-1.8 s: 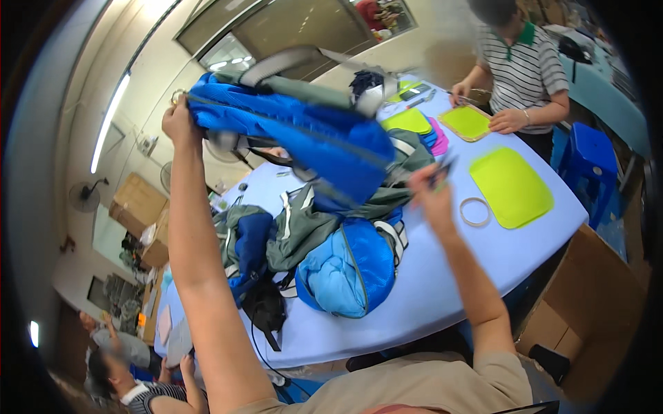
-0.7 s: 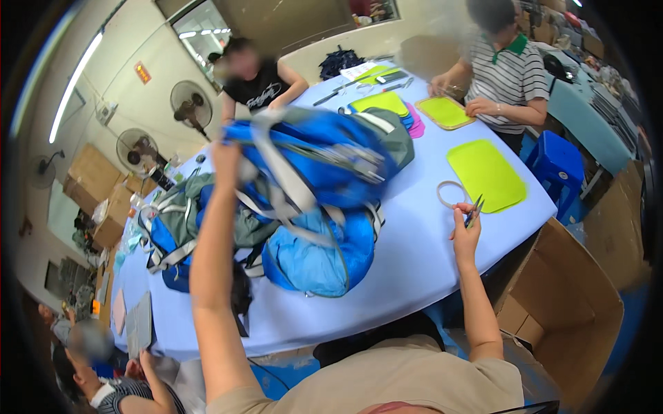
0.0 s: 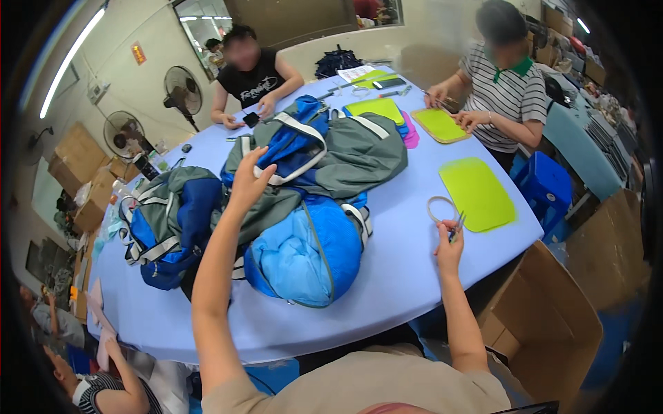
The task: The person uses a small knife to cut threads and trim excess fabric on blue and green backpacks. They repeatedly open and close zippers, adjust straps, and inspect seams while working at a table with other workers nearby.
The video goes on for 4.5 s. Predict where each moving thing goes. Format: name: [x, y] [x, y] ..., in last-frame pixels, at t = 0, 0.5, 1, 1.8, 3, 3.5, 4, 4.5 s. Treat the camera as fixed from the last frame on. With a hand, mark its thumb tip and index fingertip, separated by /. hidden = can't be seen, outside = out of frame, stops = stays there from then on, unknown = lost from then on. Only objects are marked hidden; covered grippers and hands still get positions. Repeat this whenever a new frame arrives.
blue backpack with light blue lining: [306, 252] [305, 248] [340, 274] [351, 276] [346, 281] [348, 283] [344, 285] [344, 290]
blue and green thread snips: [457, 227] [462, 222] [443, 251] [422, 243] [433, 246] [367, 250] [339, 214] [358, 228]
left hand: [271, 166]/[265, 148] [330, 290]/[327, 259] [397, 329]/[393, 297] [325, 291]/[297, 269] [272, 297]/[291, 282] [272, 293]/[286, 302] [270, 295]/[285, 304] [267, 275]/[262, 268]
right hand: [443, 225]/[444, 224] [446, 221]/[447, 219] [427, 257]/[421, 253] [410, 253]/[409, 254] [420, 249]/[416, 249] [350, 257]/[352, 243] [321, 231]/[325, 230] [336, 239]/[336, 228]

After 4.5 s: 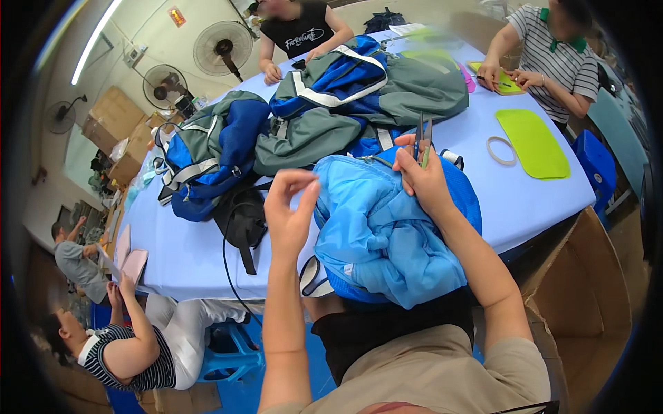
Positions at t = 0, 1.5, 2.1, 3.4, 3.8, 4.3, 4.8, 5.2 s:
blue and green thread snips: [423, 142] [387, 183] [386, 170] [398, 165] [391, 178] [386, 179] [398, 169] [415, 167]
left hand: [316, 186]/[311, 176] [358, 203]/[354, 203] [350, 185]/[342, 182] [354, 175]/[355, 171] [346, 174]/[344, 172] [355, 176]/[353, 174] [284, 190]/[282, 173] [323, 211]/[321, 202]
right hand: [399, 150]/[398, 143] [393, 190]/[400, 176] [390, 180]/[397, 173] [398, 176]/[403, 168] [393, 188]/[400, 173] [392, 190]/[399, 179] [398, 178]/[406, 167] [412, 175]/[417, 165]

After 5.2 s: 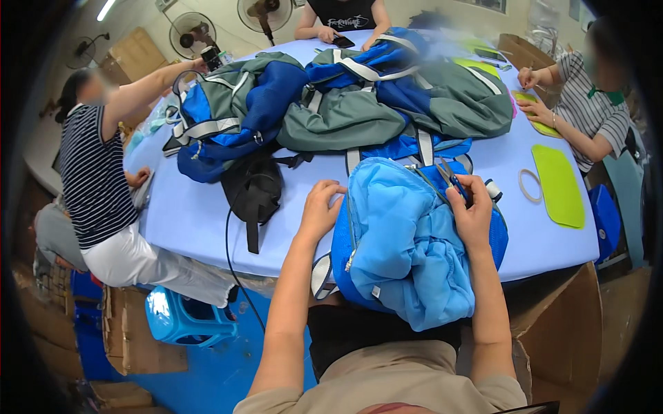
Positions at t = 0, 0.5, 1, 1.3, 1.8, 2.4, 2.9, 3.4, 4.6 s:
blue and green thread snips: [454, 182] [467, 172] [463, 162] [465, 159] [465, 156] [468, 159] [470, 160] [471, 165] [473, 165]
left hand: [342, 200]/[343, 190] [345, 212]/[346, 193] [355, 219]/[349, 191] [349, 209]/[343, 186] [335, 193]/[338, 182] [316, 180]/[317, 168] [415, 289]/[419, 265] [418, 284]/[416, 265] [314, 237]/[313, 224]
right hand: [449, 189]/[456, 181] [460, 176]/[465, 173] [457, 168]/[465, 167] [460, 164]/[467, 163] [460, 161]/[467, 160] [463, 165]/[467, 164] [465, 166]/[467, 165] [467, 171]/[468, 170] [471, 171]/[469, 169]

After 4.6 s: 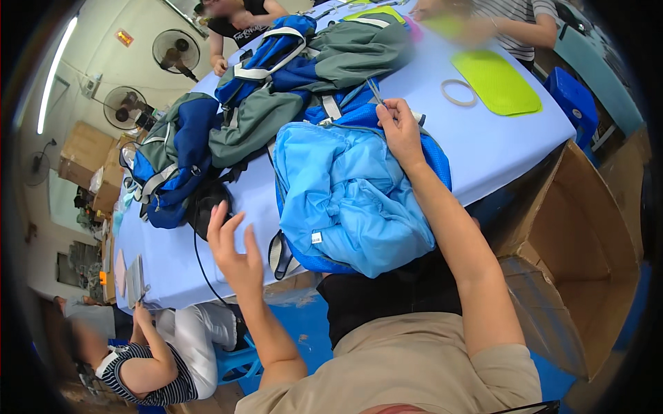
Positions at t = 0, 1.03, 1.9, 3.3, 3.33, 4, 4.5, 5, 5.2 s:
blue backpack with light blue lining: [359, 197] [363, 201] [336, 146] [341, 162] [342, 161] [340, 157] [343, 158] stops
blue and green thread snips: [380, 100] [437, 98] [400, 11] [453, 146] [452, 149] [466, 148] [470, 150] stops
left hand: [251, 228]/[244, 217] [340, 271]/[345, 269] [244, 197]/[241, 197] [414, 140]/[414, 111] [415, 137]/[414, 111] [246, 127]/[245, 129] [250, 131]/[251, 133] [256, 136]/[257, 136] [263, 118]/[264, 117]
right hand: [378, 107]/[381, 106] [419, 107]/[429, 106] [383, 20]/[399, 35] [430, 159]/[443, 154] [430, 162]/[441, 155] [453, 157]/[447, 155] [456, 159]/[451, 156] [454, 158]/[450, 156] [451, 158]/[456, 149]

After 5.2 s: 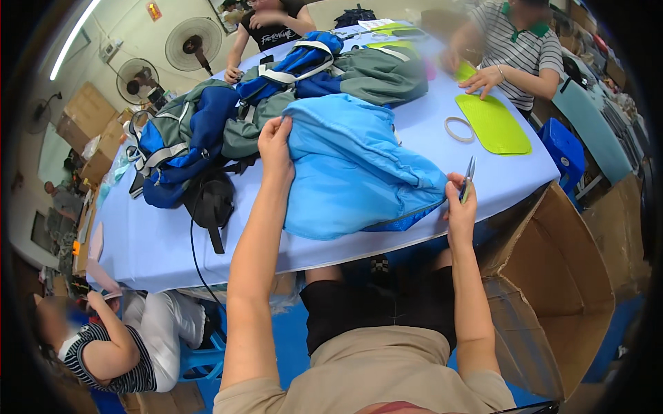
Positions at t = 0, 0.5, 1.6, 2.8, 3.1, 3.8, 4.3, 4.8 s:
blue backpack with light blue lining: [357, 169] [357, 170] [363, 131] [365, 132] [365, 129] [392, 147] [403, 152] [419, 153]
blue and green thread snips: [467, 180] [455, 157] [429, 207] [453, 180] [431, 143] [487, 150] [461, 162] [500, 156]
left hand: [288, 116]/[288, 116] [367, 217]/[367, 195] [326, 110]/[317, 122] [331, 168]/[332, 156] [319, 142]/[320, 132] [434, 228]/[438, 222] [471, 236]/[475, 227] [415, 178]/[406, 168]
right hand: [448, 184]/[453, 177] [440, 164]/[442, 166] [409, 201]/[415, 194] [426, 172]/[429, 156] [405, 146]/[410, 140] [463, 159]/[463, 153] [441, 159]/[452, 154] [488, 158]/[482, 156]

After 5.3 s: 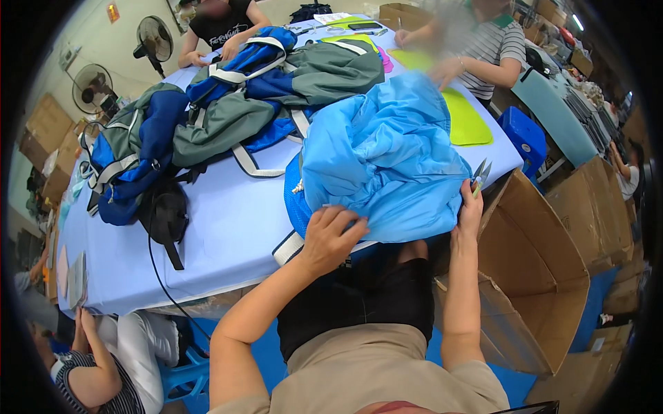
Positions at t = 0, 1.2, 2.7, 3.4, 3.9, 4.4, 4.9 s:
blue backpack with light blue lining: [380, 166] [381, 176] [377, 187] [381, 192] [372, 203] [365, 224] [373, 269]
blue and green thread snips: [480, 179] [477, 168] [469, 196] hidden hidden [436, 155] [436, 155]
left hand: [367, 231]/[363, 223] [361, 150]/[353, 162] [356, 217]/[350, 218] [357, 228]/[351, 229] [361, 261]/[359, 256] [312, 178]/[319, 175] [411, 334]/[440, 324]
right hand: [466, 178]/[462, 177] [464, 169]/[459, 171] [458, 201]/[456, 199] [441, 152]/[441, 141] [419, 200]/[443, 143] [410, 241]/[402, 235] [387, 255]/[385, 244]

